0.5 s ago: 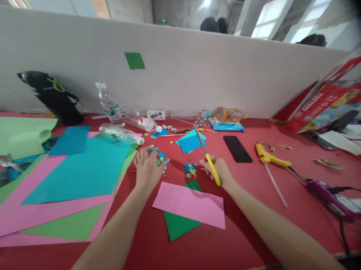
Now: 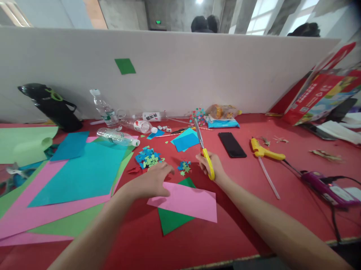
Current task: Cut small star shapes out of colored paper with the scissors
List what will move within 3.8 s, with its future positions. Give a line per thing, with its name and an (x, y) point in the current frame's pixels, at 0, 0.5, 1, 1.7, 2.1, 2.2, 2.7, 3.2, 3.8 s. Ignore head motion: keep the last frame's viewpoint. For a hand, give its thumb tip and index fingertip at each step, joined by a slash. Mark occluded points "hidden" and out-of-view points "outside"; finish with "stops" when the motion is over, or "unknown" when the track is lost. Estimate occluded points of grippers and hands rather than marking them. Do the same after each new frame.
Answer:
yellow-handled scissors: (205, 153) (207, 152) (202, 155) (197, 172) (196, 172) (195, 171) (194, 174) (194, 169) (200, 157)
pink paper with drawn stars: (184, 201) (184, 196) (156, 131) (153, 135) (166, 141) (167, 140) (170, 145) (175, 143) (184, 140)
left hand: (165, 190)/(171, 179) (159, 195)/(164, 186) (152, 147)/(148, 146) (147, 151)/(146, 150) (157, 155)/(155, 154) (157, 155)/(155, 155) (159, 157)/(159, 158) (165, 154)/(165, 156) (177, 146)/(176, 146)
right hand: (195, 155)/(199, 159) (196, 153)/(201, 159) (192, 159)/(199, 165) (187, 178)/(199, 181) (186, 176)/(199, 181) (186, 176)/(198, 181) (184, 177)/(193, 184) (184, 171)/(193, 178) (190, 156)/(198, 165)

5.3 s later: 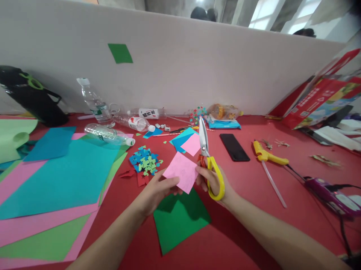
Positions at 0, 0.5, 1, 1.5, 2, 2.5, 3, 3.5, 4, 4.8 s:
yellow-handled scissors: (210, 161) (198, 172) (197, 174) (197, 181) stops
pink paper with drawn stars: (182, 172) (177, 176) (150, 159) (144, 155) stops
left hand: (183, 178)/(184, 178) (189, 182)/(189, 193) (163, 160)/(163, 164) (160, 158)/(159, 166) (159, 159)/(158, 167) (160, 160)/(159, 168) (158, 160)/(156, 167) (158, 161)/(155, 169) (157, 161)/(155, 169) (155, 159)/(156, 168)
right hand: (195, 166)/(197, 173) (184, 179)/(192, 182) (187, 177)/(195, 176) (185, 191)/(199, 191) (185, 187)/(197, 195) (186, 187)/(196, 196) (185, 187)/(198, 195) stops

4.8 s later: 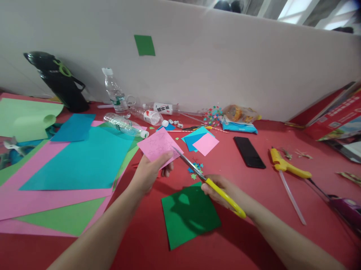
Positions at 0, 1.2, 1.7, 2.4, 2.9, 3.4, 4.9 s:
pink paper with drawn stars: (160, 148) (161, 149) (160, 149) (164, 153) (167, 160) (167, 161) (166, 133)
left hand: (171, 153)/(171, 162) (173, 154)/(166, 166) (171, 154)/(164, 164) (177, 156)/(179, 166) (181, 158)/(183, 176) (182, 158)/(184, 177) (168, 147)/(168, 151)
right hand: (198, 184)/(209, 193) (205, 186)/(211, 193) (204, 183)/(213, 192) (202, 181)/(203, 198) (200, 184)/(199, 203) (199, 184)/(199, 202) (193, 190)/(206, 201)

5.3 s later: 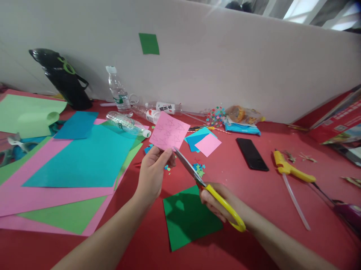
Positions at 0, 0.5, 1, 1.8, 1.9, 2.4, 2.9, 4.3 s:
pink paper with drawn stars: (169, 133) (169, 134) (169, 134) (171, 135) (171, 135) (171, 135) (165, 138) (165, 140)

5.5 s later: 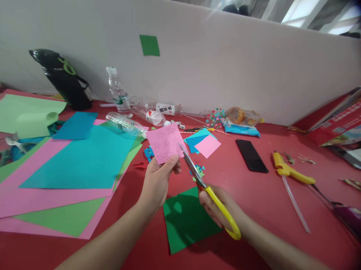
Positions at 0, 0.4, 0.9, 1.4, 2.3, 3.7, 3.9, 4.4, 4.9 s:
pink paper with drawn stars: (166, 143) (166, 141) (167, 139) (174, 136) (182, 138) (188, 143) (188, 147) stops
left hand: (178, 155)/(177, 157) (177, 155)/(175, 157) (173, 153)/(172, 159) (166, 149)/(165, 155) (169, 149)/(171, 156) (169, 149)/(170, 155) (168, 149)/(169, 155) (170, 151)/(169, 158) (171, 151)/(170, 159)
right hand: (200, 190)/(207, 205) (200, 191)/(207, 203) (200, 190)/(213, 201) (195, 193)/(209, 202) (195, 194)/(207, 204) stops

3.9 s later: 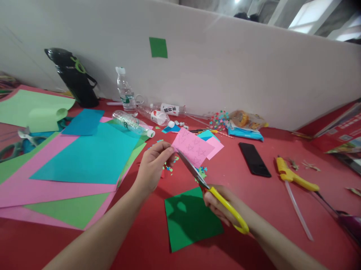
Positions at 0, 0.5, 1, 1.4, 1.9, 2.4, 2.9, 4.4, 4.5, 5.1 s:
pink paper with drawn stars: (193, 147) (193, 148) (195, 149) (194, 149) (193, 146) (194, 148) (193, 146) (184, 136) (184, 136) (191, 145)
left hand: (173, 148)/(173, 154) (175, 150)/(174, 157) (176, 150)/(175, 158) (175, 151)/(174, 158) (175, 151)/(174, 157) (175, 151)/(173, 156) (176, 151)/(175, 157) (182, 154)/(179, 161) (181, 154)/(179, 161) (174, 150)/(172, 155)

